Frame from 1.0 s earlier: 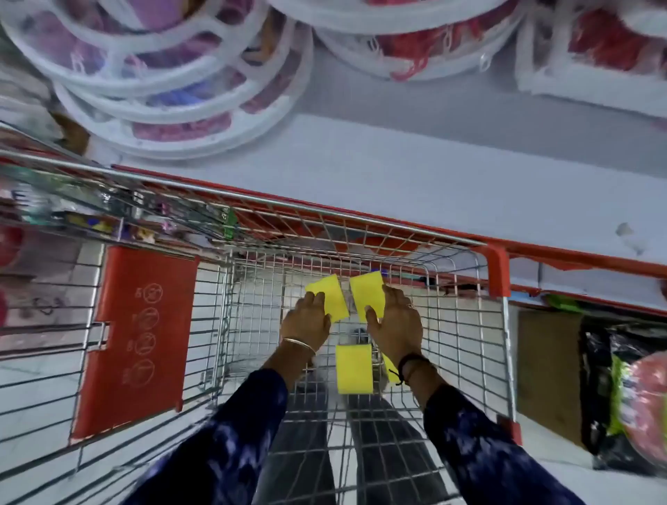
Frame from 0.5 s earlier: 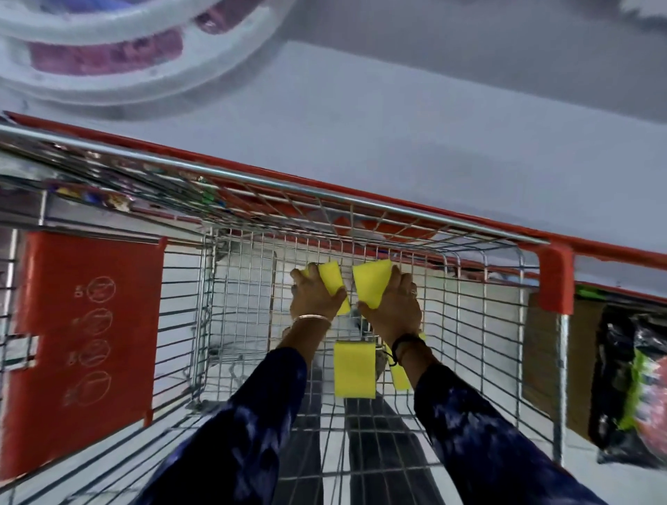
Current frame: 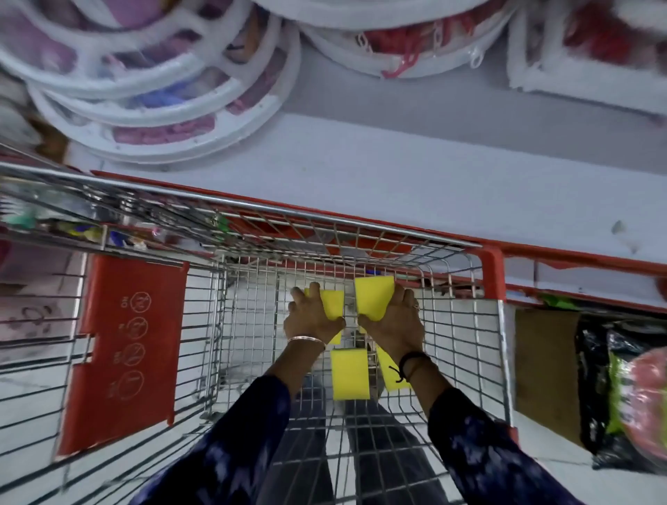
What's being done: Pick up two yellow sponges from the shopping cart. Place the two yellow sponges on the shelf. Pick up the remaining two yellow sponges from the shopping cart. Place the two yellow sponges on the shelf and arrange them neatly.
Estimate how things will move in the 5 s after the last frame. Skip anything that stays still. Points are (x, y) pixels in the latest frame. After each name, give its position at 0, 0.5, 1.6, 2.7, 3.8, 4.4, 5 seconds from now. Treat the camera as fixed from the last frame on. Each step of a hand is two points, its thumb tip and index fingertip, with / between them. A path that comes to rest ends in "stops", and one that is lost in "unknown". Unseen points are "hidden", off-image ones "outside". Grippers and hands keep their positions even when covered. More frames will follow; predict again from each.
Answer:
yellow sponge: (329, 311) (332, 295) outside outside stops
yellow sponge: (374, 298) (421, 274) hidden outside stops
yellow sponge: (350, 374) (350, 374) (350, 374) (350, 374) (355, 366) (355, 318) outside
yellow sponge: (392, 369) (392, 369) (392, 369) (392, 369) (389, 359) (431, 317) hidden
left hand: (343, 322)/(314, 290) (368, 304)/(302, 244) unknown
right hand: (358, 315)/(401, 279) (393, 298)/(452, 250) unknown

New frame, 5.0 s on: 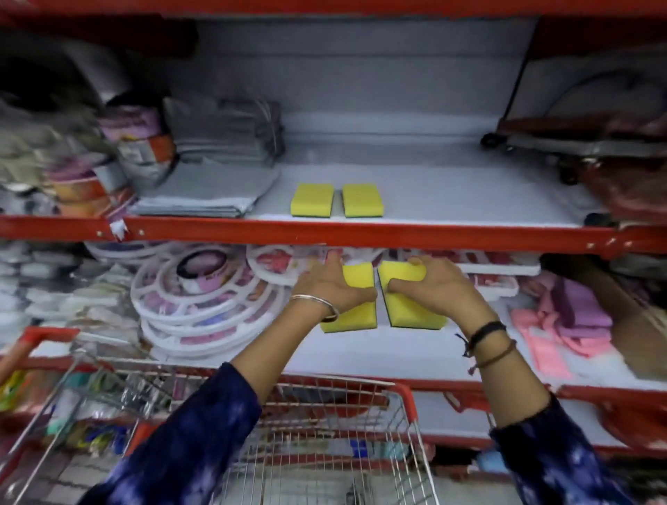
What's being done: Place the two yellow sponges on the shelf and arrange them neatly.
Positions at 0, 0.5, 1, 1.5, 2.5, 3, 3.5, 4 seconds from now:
yellow sponge: (313, 200) (313, 200) (313, 200) (313, 200) (313, 200) (313, 203) (328, 211) (337, 210)
yellow sponge: (362, 200) (362, 200) (362, 200) (362, 200) (362, 200) (362, 201) (367, 210) (372, 211)
yellow sponge: (351, 299) (405, 192) (409, 203) (412, 208) (407, 216) (407, 216) (407, 216) hidden
yellow sponge: (410, 296) (465, 196) (456, 202) (457, 204) stops
left hand: (378, 292)/(337, 257) (431, 183)/(388, 155) (424, 198)/(399, 190) (416, 206)/(411, 192) (376, 179)/(376, 172) (318, 202)/(319, 186) (331, 212)/(331, 197) (337, 215)/(341, 202)
right hand: (383, 283)/(407, 261) (436, 184)/(459, 177) (432, 193)/(455, 194) (446, 202)/(453, 192) (421, 184)/(441, 170) (359, 197)/(362, 186) (365, 211)/(368, 197) (370, 216)/(373, 201)

